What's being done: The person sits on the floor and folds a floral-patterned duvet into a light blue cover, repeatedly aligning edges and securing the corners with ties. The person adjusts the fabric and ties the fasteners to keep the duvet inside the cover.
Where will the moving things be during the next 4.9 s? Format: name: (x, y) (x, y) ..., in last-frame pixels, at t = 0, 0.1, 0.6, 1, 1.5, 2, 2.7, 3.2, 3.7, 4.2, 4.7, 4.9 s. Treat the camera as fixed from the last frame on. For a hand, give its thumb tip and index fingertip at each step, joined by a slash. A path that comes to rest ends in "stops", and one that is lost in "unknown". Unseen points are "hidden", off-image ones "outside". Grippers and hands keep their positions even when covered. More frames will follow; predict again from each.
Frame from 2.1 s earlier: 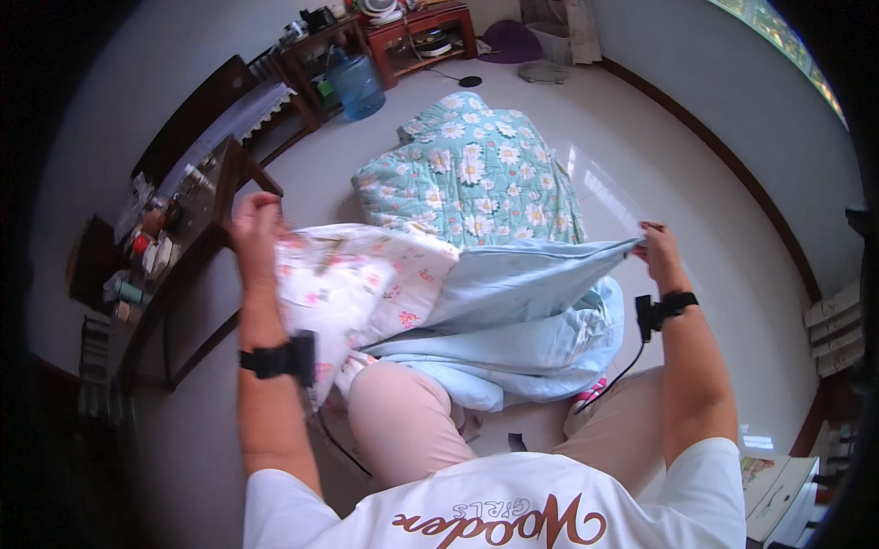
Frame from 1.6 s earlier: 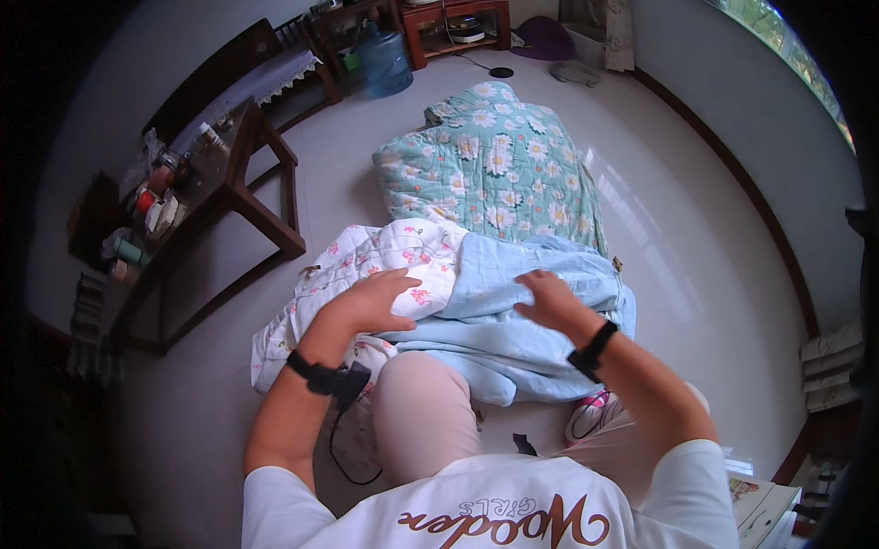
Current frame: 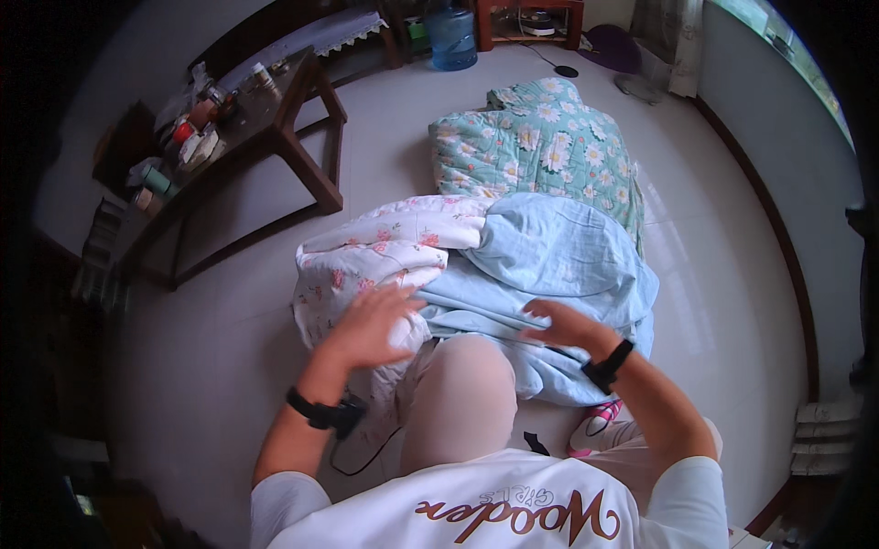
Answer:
white duvet with pink flowers: (374, 264) (369, 270) (344, 310) (369, 300) (394, 269) (387, 249) (375, 265) (390, 287) (378, 290) (378, 286) (368, 305) (388, 322)
light blue duvet cover: (549, 281) (546, 279) (531, 276) (600, 296) (588, 281) (538, 300) (635, 276) (605, 308) (579, 322) stops
left hand: (400, 347)/(411, 309) (402, 354)/(410, 326) (235, 266)/(223, 259) (211, 310)/(200, 303) (433, 335)/(442, 283) (401, 278)/(416, 255) (235, 276)/(229, 269) (275, 313)/(270, 303) (293, 334)/(270, 327) (361, 381)/(349, 370) (317, 302)/(303, 273) (379, 231)/(363, 192)
right hand: (528, 337)/(527, 314) (498, 347)/(495, 330) (633, 192)/(627, 194) (745, 267)/(742, 268) (544, 321)/(538, 286) (556, 248)/(550, 243) (797, 239)/(793, 237) (741, 356)/(738, 343) (731, 311)/(736, 283) (618, 294)/(607, 280) (485, 331)/(476, 304) (428, 334)/(417, 277)

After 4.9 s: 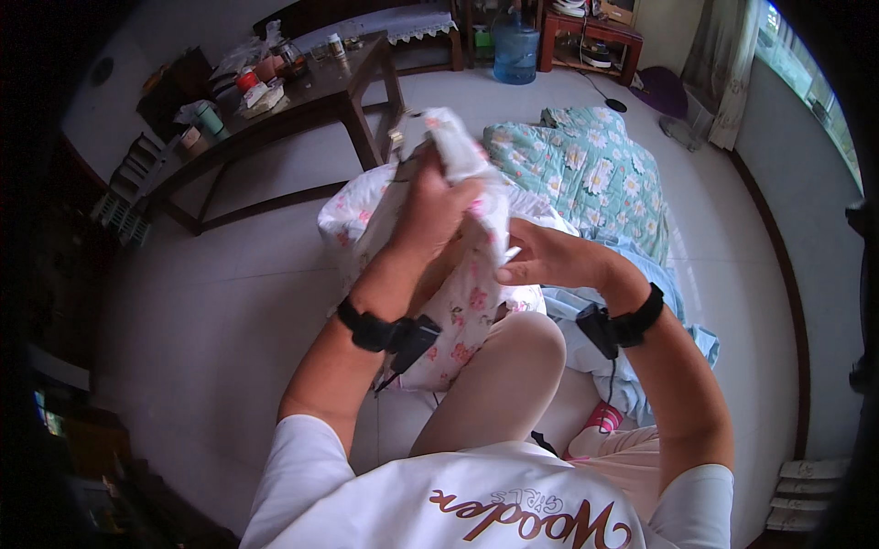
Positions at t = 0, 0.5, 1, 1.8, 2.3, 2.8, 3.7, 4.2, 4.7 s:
white duvet with pink flowers: (453, 268) (486, 245) (515, 253) (514, 246) (610, 205) (606, 283) (556, 270) (559, 270) (703, 218)
left hand: (472, 181)/(462, 148) (389, 252)/(395, 245) (427, 328)/(409, 322) (434, 314)/(431, 311) (305, 130)/(303, 127) (382, 154)/(380, 147) (385, 227)/(376, 231) (351, 197)/(341, 193) (335, 71)/(323, 71)
right hand: (498, 277)/(487, 234) (686, 201)/(678, 187) (765, 301)/(762, 289) (547, 299)/(542, 271) (831, 237)/(834, 237) (778, 376)/(783, 377) (649, 254)/(655, 233) (635, 232)/(639, 237) unknown

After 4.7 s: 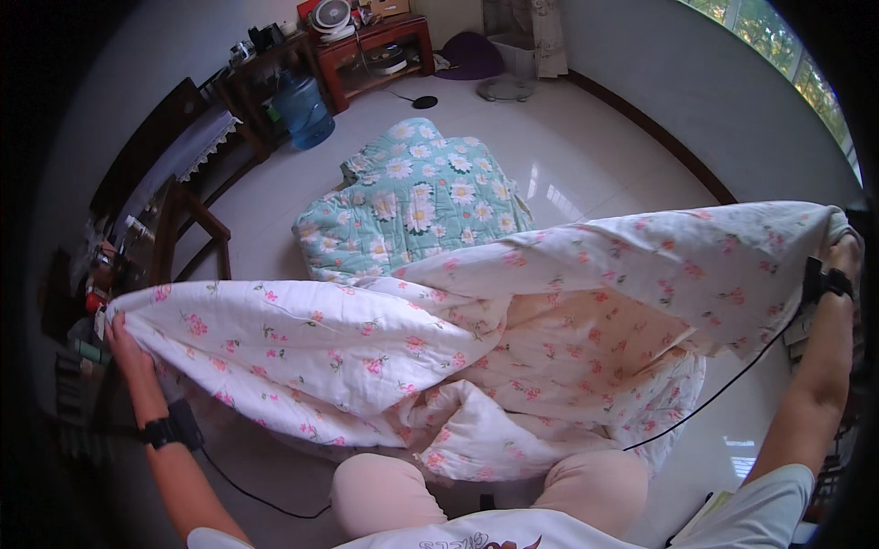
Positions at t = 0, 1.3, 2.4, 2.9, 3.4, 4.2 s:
white duvet with pink flowers: (474, 343) (495, 356) (472, 384) (462, 380) (459, 369) (417, 293)
left hand: (117, 309)/(115, 304) (116, 374)/(113, 365) (287, 338)/(285, 334) (341, 308)/(333, 310) (328, 297)/(320, 289) (211, 271)/(222, 274)
right hand: (837, 228)/(833, 228) (573, 267)/(573, 268) (647, 268)/(637, 259) (548, 303)/(550, 278) (595, 246)/(592, 234) (702, 304)/(700, 281)

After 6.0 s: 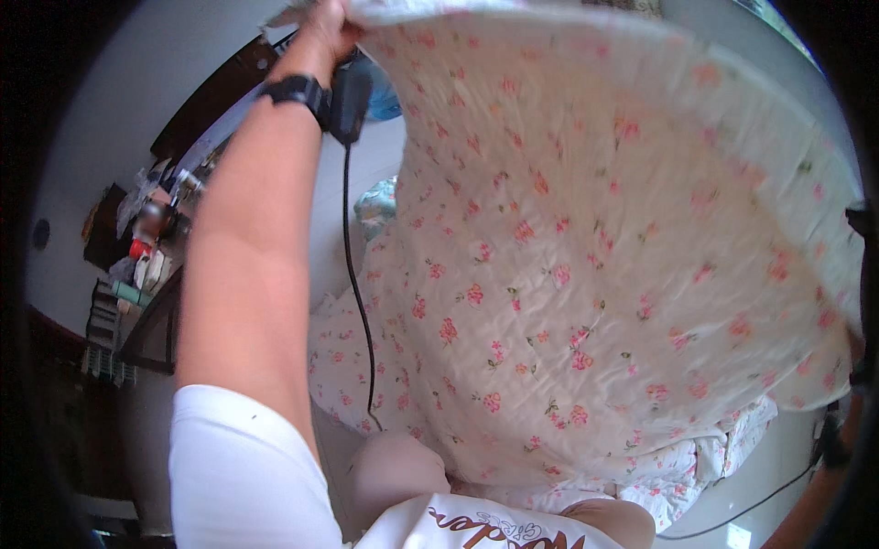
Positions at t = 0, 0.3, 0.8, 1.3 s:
white duvet with pink flowers: (563, 274) (524, 331) (520, 328) (477, 323)
left hand: outside (367, 174)/(372, 174) (384, 272)/(378, 268) (329, 337)/(315, 337)

